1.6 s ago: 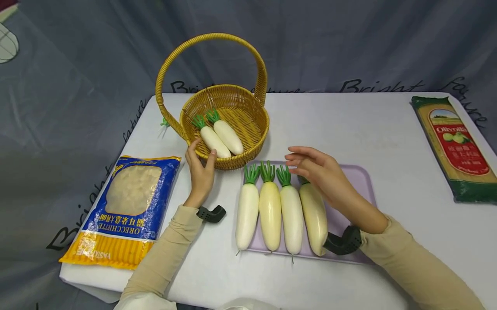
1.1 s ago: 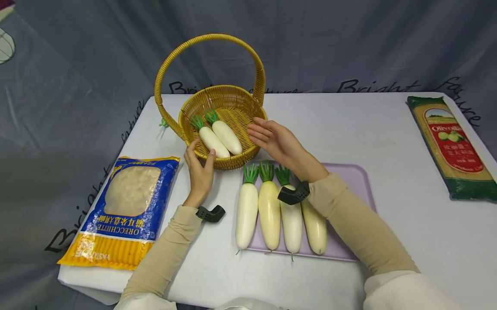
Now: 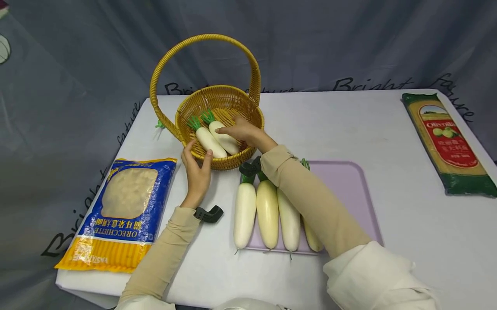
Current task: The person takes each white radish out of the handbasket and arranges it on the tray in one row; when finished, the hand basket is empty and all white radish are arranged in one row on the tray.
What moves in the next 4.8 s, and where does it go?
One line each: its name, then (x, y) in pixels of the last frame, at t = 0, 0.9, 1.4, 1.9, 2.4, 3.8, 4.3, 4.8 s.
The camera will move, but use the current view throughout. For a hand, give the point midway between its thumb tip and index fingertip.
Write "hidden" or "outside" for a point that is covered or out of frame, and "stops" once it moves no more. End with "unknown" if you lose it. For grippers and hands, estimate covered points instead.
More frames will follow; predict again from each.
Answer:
white radish with green leaves: (222, 135) (221, 135) (220, 134) (217, 132) (219, 122) (308, 155) (336, 192) (334, 212)
right hand: (229, 121) (230, 130) (222, 128) (219, 128) (225, 116) (318, 152) (344, 190) (340, 209)

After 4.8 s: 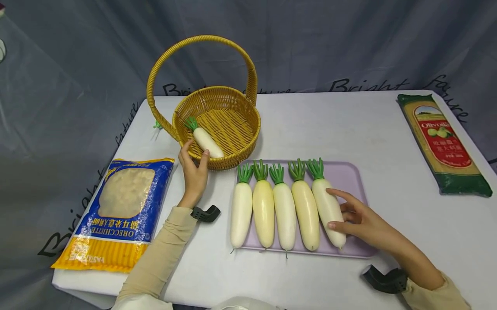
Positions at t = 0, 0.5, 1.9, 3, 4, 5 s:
right hand: (335, 208) (334, 207) (308, 143) (224, 118) (217, 138) (213, 136)

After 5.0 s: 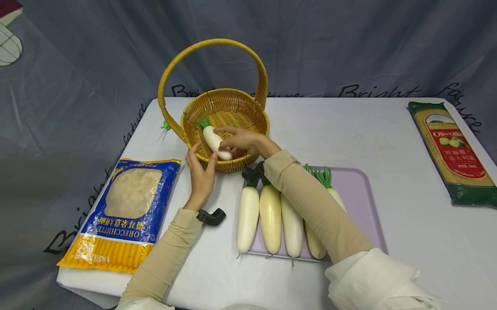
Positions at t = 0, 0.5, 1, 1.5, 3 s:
white radish with green leaves: (216, 142) (214, 131) (233, 123) (287, 144) hidden
right hand: (221, 139) (221, 126) (243, 118) (297, 141) unknown

